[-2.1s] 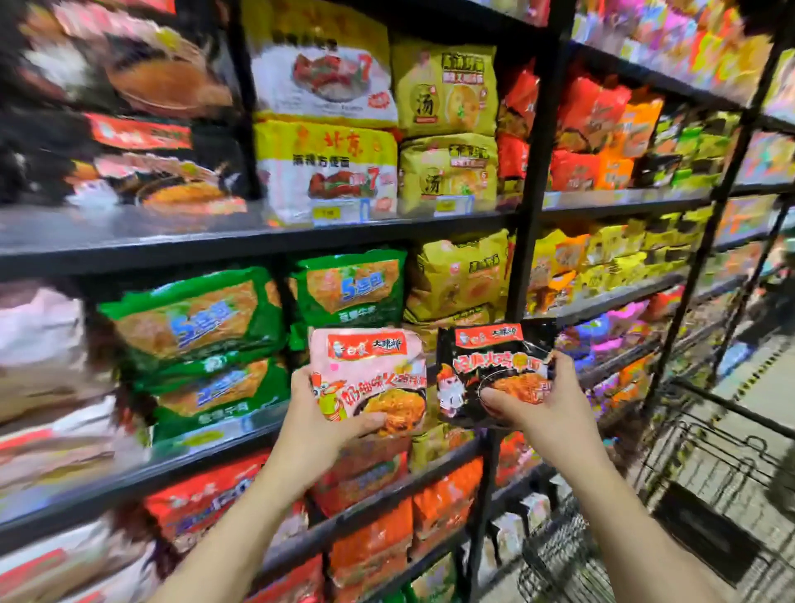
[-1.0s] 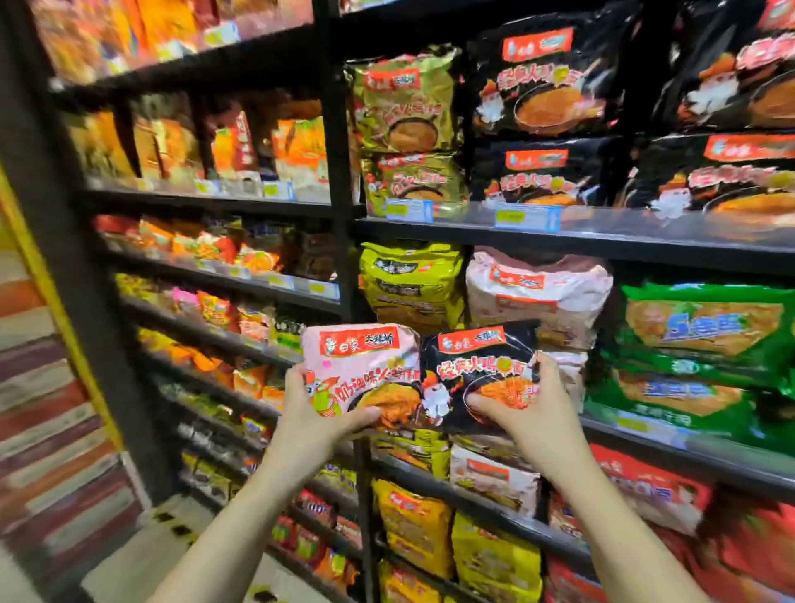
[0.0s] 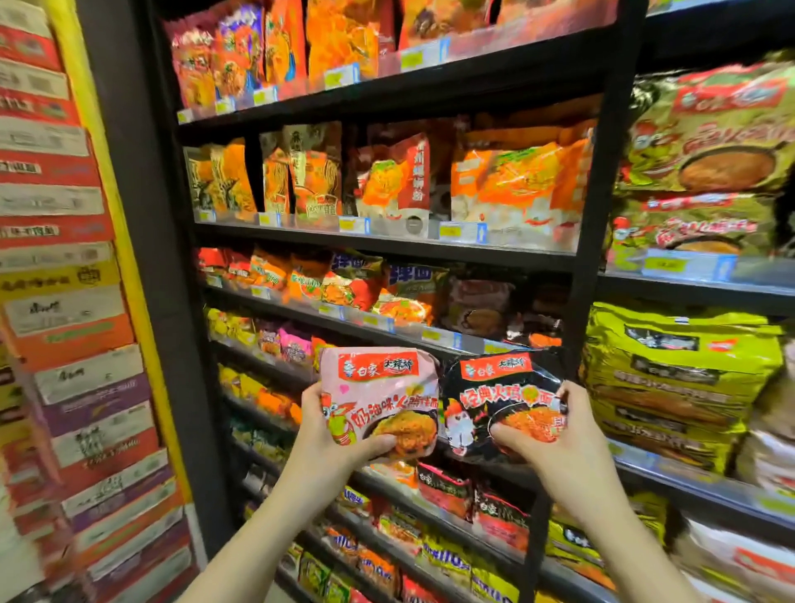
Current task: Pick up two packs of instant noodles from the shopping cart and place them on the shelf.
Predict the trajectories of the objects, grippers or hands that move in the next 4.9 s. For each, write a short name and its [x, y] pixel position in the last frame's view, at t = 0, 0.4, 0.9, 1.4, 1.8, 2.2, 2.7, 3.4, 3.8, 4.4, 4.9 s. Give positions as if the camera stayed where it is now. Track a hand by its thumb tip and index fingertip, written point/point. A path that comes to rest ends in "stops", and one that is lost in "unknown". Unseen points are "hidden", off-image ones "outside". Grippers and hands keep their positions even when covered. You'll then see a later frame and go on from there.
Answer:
pink instant noodle pack: [380, 400] [400, 342] [447, 292] [468, 299] [467, 308] stops
black instant noodle pack: [503, 403] [496, 355] [502, 331] [507, 329] [504, 321] [501, 313] [508, 317] [527, 316] [532, 320] [526, 324] [533, 319]
left hand: [393, 441]/[344, 384] [409, 370]/[375, 328] [452, 315]/[427, 284] [470, 317]/[445, 299] [456, 325]/[446, 289] [457, 317]/[468, 300] [463, 320]/[471, 296] [452, 315]/[459, 288] [439, 310]/[445, 285] [430, 315]/[440, 292] [419, 318]/[432, 292]
right hand: [492, 432]/[542, 389] [484, 377]/[529, 342] [488, 356]/[529, 322] [489, 346]/[542, 320] [488, 336]/[539, 308] [486, 329]/[536, 301] [492, 331]/[539, 307] [515, 327]/[565, 310] [533, 330]/[564, 316] [518, 328]/[544, 312] [510, 330]/[547, 316]

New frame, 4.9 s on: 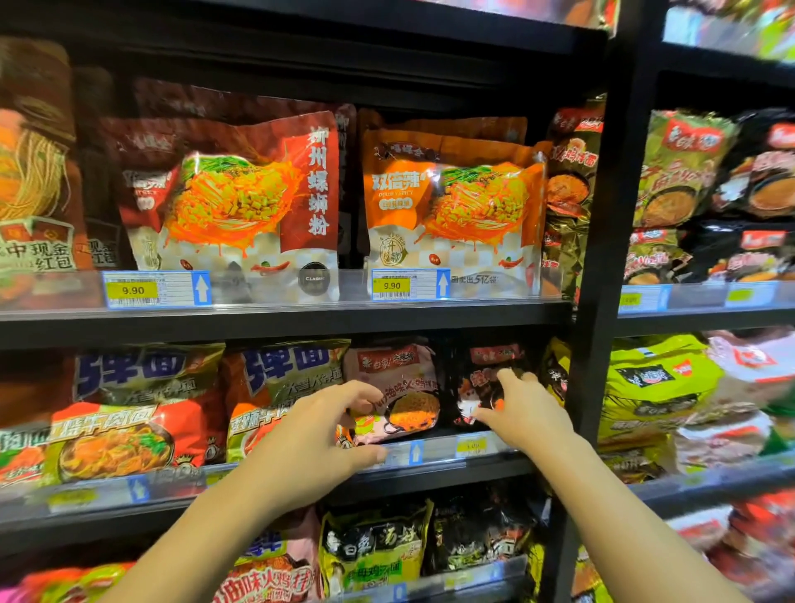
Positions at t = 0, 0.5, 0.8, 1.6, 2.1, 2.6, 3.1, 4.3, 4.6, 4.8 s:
left hand: [387, 449]/[386, 391] [416, 478]/[411, 396] [521, 516]/[511, 420] outside outside outside outside outside outside outside
right hand: [473, 407]/[498, 374] [484, 449]/[518, 384] [606, 493]/[640, 418] outside outside outside outside outside outside outside

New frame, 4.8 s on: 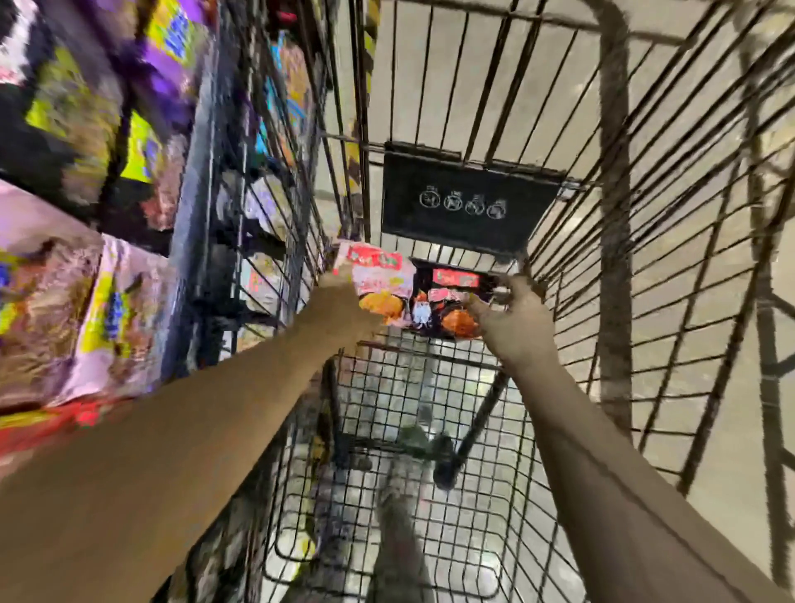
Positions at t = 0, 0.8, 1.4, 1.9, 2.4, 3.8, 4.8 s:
pink instant noodle pack: [375, 285] [371, 285] [357, 286] [393, 272] hidden hidden hidden
black instant noodle pack: [452, 302] [448, 304] [429, 307] [522, 292] hidden hidden hidden
left hand: [387, 321]/[359, 288] [375, 311]/[331, 269] [357, 300]/[335, 276] [367, 307]/[355, 261] unknown
right hand: [462, 295]/[495, 280] [441, 316]/[486, 302] [420, 316]/[443, 313] [519, 302]/[575, 265] unknown

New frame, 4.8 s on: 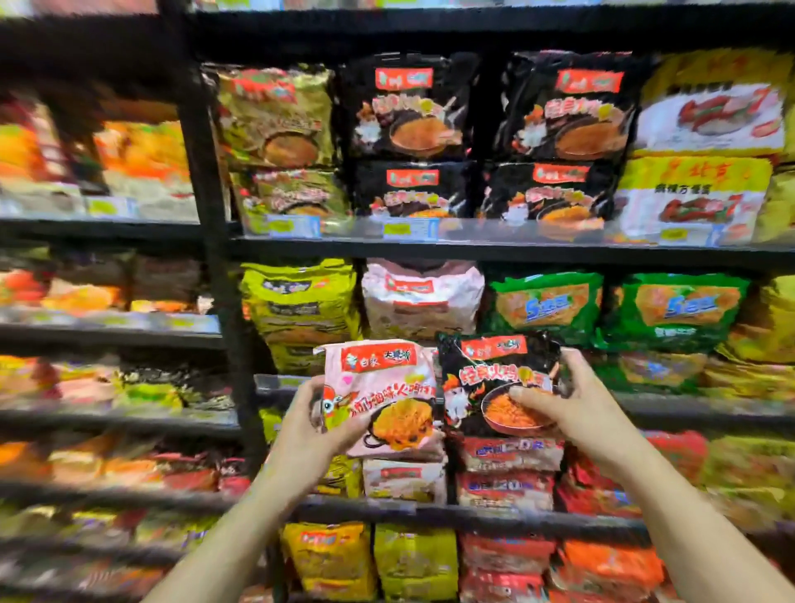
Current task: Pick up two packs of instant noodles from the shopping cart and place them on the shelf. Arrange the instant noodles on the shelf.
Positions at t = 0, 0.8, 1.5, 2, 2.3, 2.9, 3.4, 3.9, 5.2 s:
pink instant noodle pack: [381, 398] [99, 366] [96, 305] [144, 280] [161, 291] [155, 285] stops
black instant noodle pack: [499, 383] [207, 321] [134, 280] [112, 279] [117, 273] [123, 268] [141, 272] [184, 282] [148, 276]
left hand: [368, 424]/[347, 391] [80, 390]/[52, 366] [82, 323]/[67, 301] [132, 290]/[118, 274] [143, 302]/[130, 273] [152, 308]/[168, 296] [135, 297]/[152, 278] [142, 300]/[163, 274] [31, 315]/[47, 287]
right hand: [511, 397]/[529, 362] [227, 330]/[249, 297] [166, 299]/[183, 270] [153, 296]/[167, 266] [155, 290]/[170, 261] [162, 286]/[175, 259] [170, 279]/[207, 245] [212, 313]/[218, 283] [72, 292]/[106, 267]

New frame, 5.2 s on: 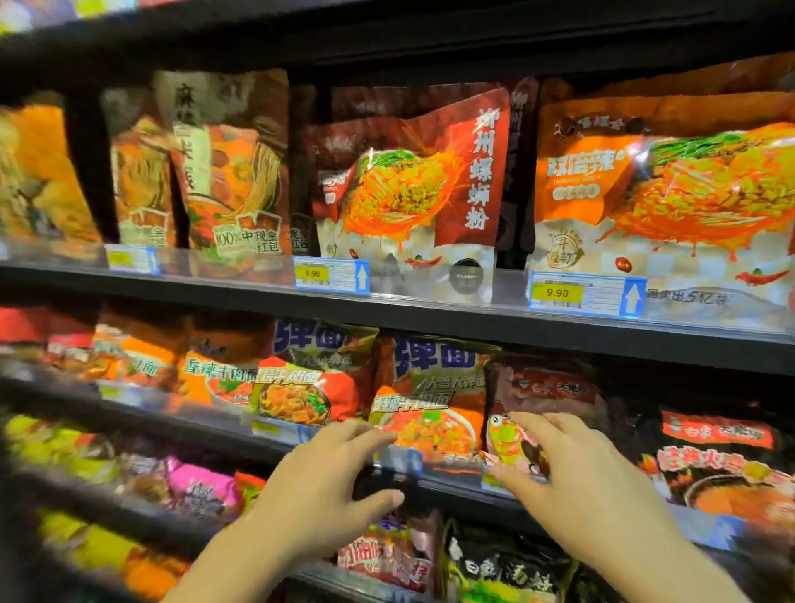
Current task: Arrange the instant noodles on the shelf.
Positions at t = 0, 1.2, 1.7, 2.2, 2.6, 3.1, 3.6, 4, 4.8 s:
orange spicy beef noodle pack: [134, 352] [134, 352] [134, 352] [153, 344] [154, 347] [150, 352] stops
orange spicy beef noodle pack: [221, 369] [221, 369] [221, 369] [221, 369] [221, 369] [221, 369] [226, 358] [235, 355] [226, 367]
left hand: [408, 487]/[403, 418] outside [53, 383]/[81, 355] [116, 364]/[141, 332] [111, 367]/[139, 336] [83, 395]/[124, 333] [173, 409]/[204, 362] [188, 388]/[206, 367] [236, 397]/[264, 347]
right hand: [487, 452]/[505, 392] outside/[87, 393] [63, 391]/[111, 349] [136, 386]/[140, 342] [135, 379]/[144, 344] [145, 399]/[201, 362] [212, 403]/[221, 371] [194, 396]/[211, 370] [260, 402]/[299, 357]

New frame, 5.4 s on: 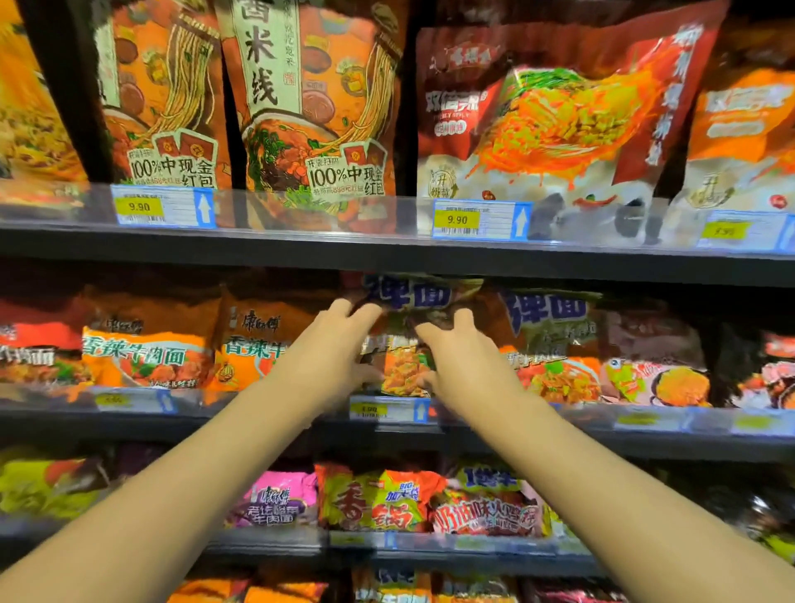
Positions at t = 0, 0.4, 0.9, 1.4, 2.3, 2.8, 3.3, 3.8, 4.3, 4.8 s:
pink instant noodle pack: [653, 361] [653, 361] [653, 361] [653, 361] [653, 361] [639, 349] [654, 348] stops
black instant noodle pack: [764, 370] [764, 370] [764, 370] [764, 370] [764, 370] [764, 370] [764, 370] [760, 365] [732, 360] [725, 360]
orange and olive noodle pack with blue lettering: [547, 348] [547, 348] [547, 348] [540, 346] [535, 340] [514, 345] stops
left hand: [382, 375]/[379, 314] [383, 385]/[385, 315] [491, 432]/[498, 322] [523, 388]/[531, 327] [587, 381]/[577, 315] [634, 383]/[625, 344] [647, 375]/[644, 331] [784, 389]/[787, 340] [740, 362]/[734, 329] [747, 373]/[735, 330]
right hand: [427, 375]/[420, 324] [431, 383]/[418, 322] [515, 409]/[525, 327] [571, 393]/[560, 332] [642, 385]/[621, 324] [694, 390]/[655, 351] [703, 383]/[669, 332] outside/[791, 345] [791, 387]/[773, 341] [783, 385]/[765, 337]

